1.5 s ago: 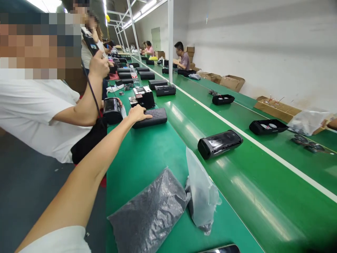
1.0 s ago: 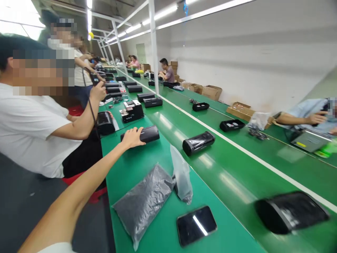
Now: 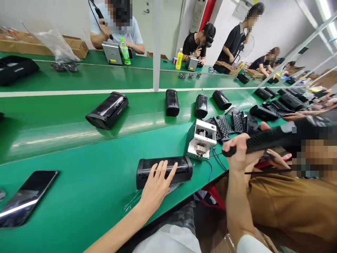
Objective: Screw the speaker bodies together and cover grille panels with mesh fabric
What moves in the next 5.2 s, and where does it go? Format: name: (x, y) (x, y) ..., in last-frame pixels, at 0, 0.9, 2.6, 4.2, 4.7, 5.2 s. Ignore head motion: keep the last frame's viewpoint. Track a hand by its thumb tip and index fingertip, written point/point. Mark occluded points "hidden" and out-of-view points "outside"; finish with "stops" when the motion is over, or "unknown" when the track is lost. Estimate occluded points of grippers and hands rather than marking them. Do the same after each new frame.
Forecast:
black cylindrical speaker body: (164, 172) (162, 182) (159, 183) (162, 182) (163, 180) (159, 182)
black corded electric screwdriver: (276, 137) (234, 131) (258, 124) (199, 151) (195, 148) hidden
left hand: (165, 181)/(176, 164) (172, 193)/(177, 176) (171, 188)/(176, 175) (172, 190)/(177, 183) (170, 189)/(175, 183) (171, 187)/(176, 182)
right hand: (242, 137)/(247, 136) (208, 134)/(210, 147) (227, 127)/(232, 127) (173, 156)/(178, 162) (172, 156)/(178, 161) unknown

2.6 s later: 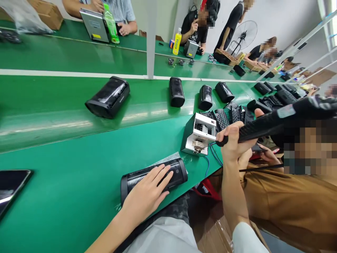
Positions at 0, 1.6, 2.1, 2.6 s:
black corded electric screwdriver: (274, 122) (202, 151) (197, 148) hidden
left hand: (167, 187)/(173, 172) (167, 189)/(173, 181) stops
right hand: (236, 124)/(240, 124) (170, 156)/(176, 163) (169, 156)/(176, 160) unknown

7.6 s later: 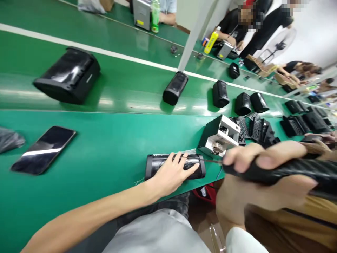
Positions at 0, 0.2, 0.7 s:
black corded electric screwdriver: (292, 174) (323, 151) (298, 153)
right hand: (282, 168)/(250, 160) (293, 140)/(295, 146) (258, 148)/(272, 146)

